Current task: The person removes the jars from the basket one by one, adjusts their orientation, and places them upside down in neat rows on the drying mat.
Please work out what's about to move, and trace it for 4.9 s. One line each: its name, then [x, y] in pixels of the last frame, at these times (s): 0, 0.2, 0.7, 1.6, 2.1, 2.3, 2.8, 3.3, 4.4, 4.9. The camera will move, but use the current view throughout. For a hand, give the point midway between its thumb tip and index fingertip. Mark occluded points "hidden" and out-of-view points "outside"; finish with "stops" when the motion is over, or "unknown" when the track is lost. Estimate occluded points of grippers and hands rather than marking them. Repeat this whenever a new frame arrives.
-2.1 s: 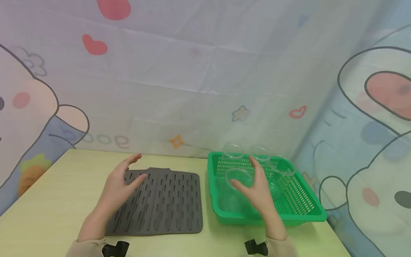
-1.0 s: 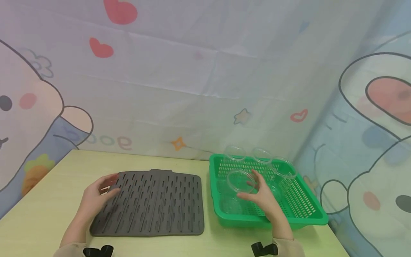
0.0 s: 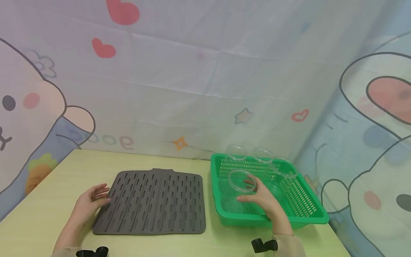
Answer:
clear plastic jar: [237, 193] [237, 193] [236, 191] [241, 177] [233, 169] [227, 165] [200, 163] [182, 172] [179, 181] [179, 181]
left hand: [113, 187] [114, 188] [114, 188] [119, 182] [127, 174] [129, 172] [139, 170] [151, 170] [159, 174] [158, 175]
right hand: [239, 181] [238, 182] [238, 181] [239, 167] [231, 161] [222, 158] [194, 157] [175, 169] [165, 179] [165, 180]

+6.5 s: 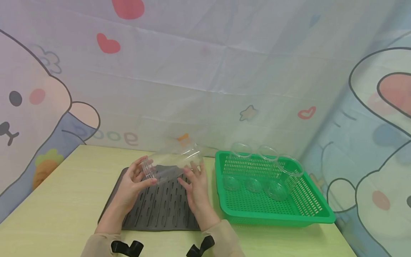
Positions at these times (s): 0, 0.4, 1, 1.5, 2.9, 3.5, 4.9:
clear plastic jar: [172, 163] [174, 163] [176, 165] [180, 165] [193, 165] stops
left hand: [155, 164] [156, 165] [157, 168] [153, 169] [122, 174] [120, 176] [118, 176]
right hand: [193, 162] [184, 164] [182, 164] [186, 162] [194, 162] stops

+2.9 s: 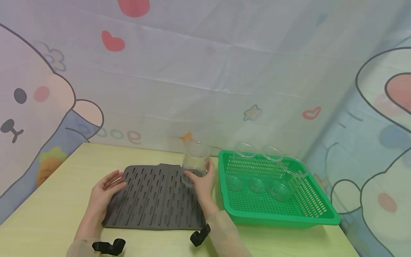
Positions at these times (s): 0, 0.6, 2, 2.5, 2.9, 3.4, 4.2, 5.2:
left hand: [126, 173] [123, 175] [122, 174] [119, 174] [117, 175] unknown
right hand: [197, 161] [198, 163] [198, 162] [193, 159] [207, 152] [244, 139] [286, 144] [294, 165]

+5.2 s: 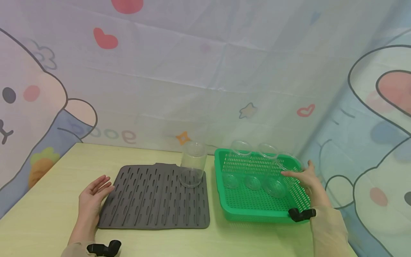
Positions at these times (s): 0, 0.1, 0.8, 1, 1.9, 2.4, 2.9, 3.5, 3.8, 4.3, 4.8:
wide clear plastic jar: [283, 176] [283, 176] [282, 176] [282, 176] [288, 171] [296, 157] [292, 137] [254, 139] [242, 147] [213, 165] [199, 175]
left hand: [115, 177] [114, 177] [114, 178] [115, 178] [116, 177] [118, 174] [125, 167] [135, 159] [145, 158] [162, 164] [172, 167]
right hand: [290, 163] [289, 164] [284, 167] [283, 166] [289, 158] [296, 144] [288, 131] [251, 137] [230, 144] [197, 163] [183, 176]

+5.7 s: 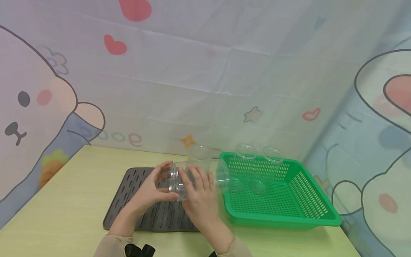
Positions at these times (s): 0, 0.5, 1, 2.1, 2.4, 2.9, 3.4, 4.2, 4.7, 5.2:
wide clear plastic jar: [199, 179] [194, 176] [183, 164] [187, 166] [188, 166] [187, 166] [187, 162] [180, 156] [170, 160] [166, 164]
left hand: [177, 173] [171, 170] [163, 164] [168, 166] [168, 166] [164, 166] [146, 161] [123, 173] [117, 176] [115, 178]
right hand: [183, 181] [180, 182] [213, 162] [199, 167] [197, 167] [197, 166] [196, 162] [186, 158] [174, 160] [171, 161]

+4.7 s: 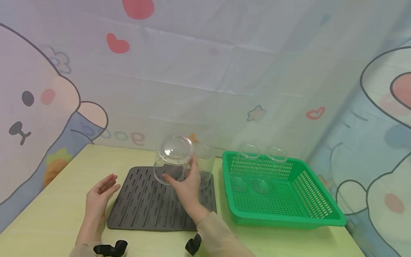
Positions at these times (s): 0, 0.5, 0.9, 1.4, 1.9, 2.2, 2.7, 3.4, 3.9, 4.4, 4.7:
right hand: [177, 159] [174, 160] [174, 161] [175, 163] [175, 163] [174, 163] [175, 164] [185, 155] [219, 144] [261, 138] [275, 138]

